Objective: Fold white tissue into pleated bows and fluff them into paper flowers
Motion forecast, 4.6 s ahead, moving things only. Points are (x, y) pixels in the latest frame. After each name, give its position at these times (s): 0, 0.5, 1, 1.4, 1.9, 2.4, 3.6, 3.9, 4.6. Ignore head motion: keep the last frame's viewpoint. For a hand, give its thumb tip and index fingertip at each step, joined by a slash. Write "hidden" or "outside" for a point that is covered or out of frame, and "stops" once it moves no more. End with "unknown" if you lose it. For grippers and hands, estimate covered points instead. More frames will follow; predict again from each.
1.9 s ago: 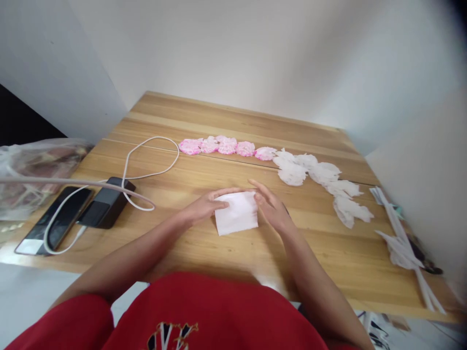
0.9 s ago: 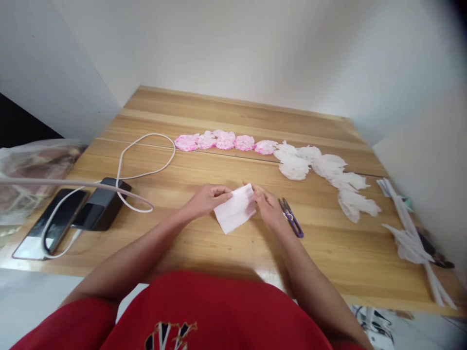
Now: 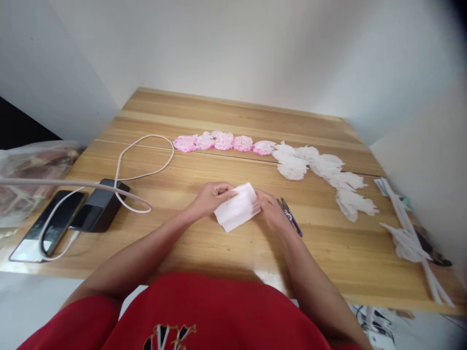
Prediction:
white tissue sheet: (237, 207) (236, 209) (239, 211) (240, 190) (218, 208) (219, 211) stops
left hand: (239, 193)/(235, 199) (234, 191)/(233, 192) (238, 200)/(239, 181) (224, 186)/(227, 187) (207, 228)/(208, 228) (207, 231)/(207, 232) (207, 240)/(207, 238) stops
right hand: (252, 195)/(241, 193) (243, 201)/(242, 200) (249, 196)/(248, 198) (255, 193)/(250, 194) (240, 230)/(235, 225) (230, 233)/(228, 234) (231, 194)/(234, 198) (232, 191)/(235, 196) (218, 194)/(223, 197)

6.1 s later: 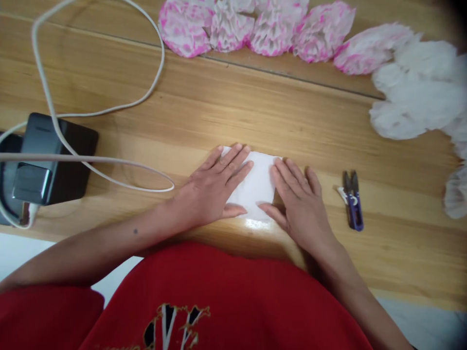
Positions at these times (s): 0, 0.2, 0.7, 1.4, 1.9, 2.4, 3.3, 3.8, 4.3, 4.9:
white tissue sheet: (251, 183) (251, 186) (246, 187) stops
left hand: (245, 209)/(253, 166) (244, 211)/(255, 165) (223, 221)/(222, 219) (226, 216)/(221, 217) (229, 219)/(226, 217) (223, 214)/(221, 215) (225, 211)/(219, 216) (223, 209)/(213, 211) (220, 216)/(215, 214) (241, 222)/(231, 219)
right hand: (260, 202)/(270, 166) (263, 207)/(271, 173) (268, 223)/(264, 223) (248, 224)/(247, 220) (254, 222)/(250, 222) (258, 226)/(259, 220) (269, 221)/(266, 221) (270, 219)/(271, 218) (272, 223)/(262, 219) (268, 223)/(261, 218)

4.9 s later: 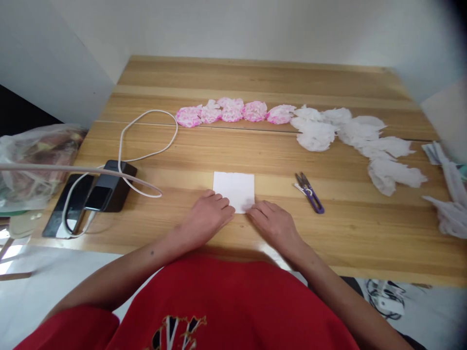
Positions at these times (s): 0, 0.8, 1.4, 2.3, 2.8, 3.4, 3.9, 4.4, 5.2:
white tissue sheet: (234, 192) (239, 210) (249, 190) (244, 186) (245, 188) (247, 188) (245, 193) (242, 189) (246, 189)
left hand: (232, 214)/(226, 215) (242, 192)/(237, 194) (236, 185)/(232, 188) (231, 182)/(228, 186) (231, 186)/(232, 189) (234, 188)/(235, 190) (231, 188)/(233, 191) (228, 185)/(230, 189) (238, 190)/(237, 194)
right hand: (253, 215)/(249, 214) (286, 190)/(250, 168) (248, 197)/(243, 184) (239, 187)/(240, 182) (238, 189)/(238, 187) (239, 188)/(239, 189) (246, 184)/(244, 185) (240, 189)/(239, 187) (239, 189)/(239, 192)

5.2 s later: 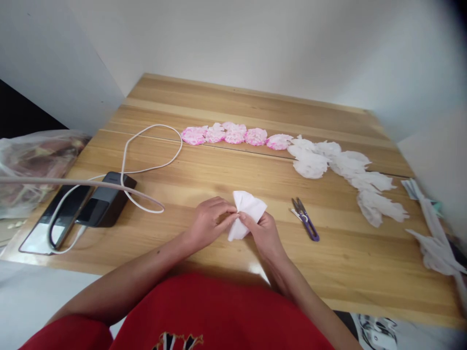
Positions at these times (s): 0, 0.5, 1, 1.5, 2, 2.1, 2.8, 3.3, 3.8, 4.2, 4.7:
left hand: (238, 214)/(238, 217) (231, 208)/(229, 210) (231, 209)/(231, 211) (233, 211)/(235, 215) (234, 211)/(235, 215) (234, 211)/(235, 216) (230, 206)/(230, 209) (229, 208)/(230, 209) (231, 210)/(232, 212) (234, 212)/(234, 215) (231, 209)/(232, 210)

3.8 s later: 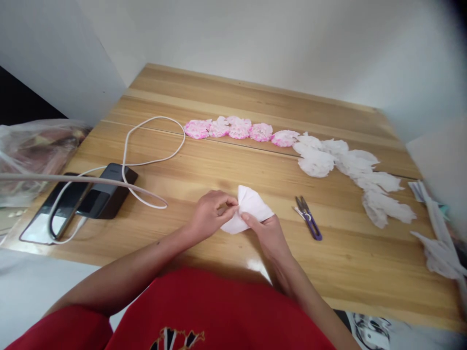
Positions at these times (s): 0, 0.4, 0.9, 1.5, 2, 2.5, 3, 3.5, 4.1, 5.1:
right hand: (241, 213)/(239, 206) (243, 211)/(241, 209) (247, 209)/(241, 208) (241, 212)/(237, 210) (242, 212)/(239, 212) (242, 212)/(239, 205) (242, 213)/(239, 210) (243, 213)/(244, 207) (281, 206)/(281, 193) (255, 212)/(254, 188)

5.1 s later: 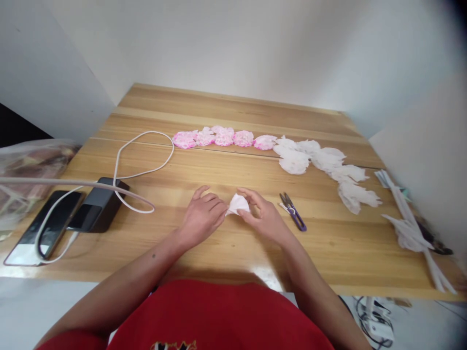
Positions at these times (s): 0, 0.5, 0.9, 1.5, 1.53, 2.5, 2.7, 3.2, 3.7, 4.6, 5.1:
white tissue sheet: (238, 205) (228, 205) stops
left hand: (224, 209)/(227, 211) (220, 201)/(220, 200) (218, 201)/(220, 202) (222, 204)/(222, 204) (222, 204)/(222, 204) (223, 205)/(224, 206) (224, 204)/(225, 207) (225, 205)/(225, 207) (221, 202)/(222, 205) stops
right hand: (242, 209)/(239, 187) (258, 208)/(243, 182) (228, 204)/(225, 198) (228, 206)/(226, 207) (228, 206)/(226, 206) (228, 207)/(225, 207) (228, 207)/(225, 206) (229, 207)/(227, 207) (230, 207)/(229, 210) (228, 209)/(226, 208) (227, 208)/(228, 201)

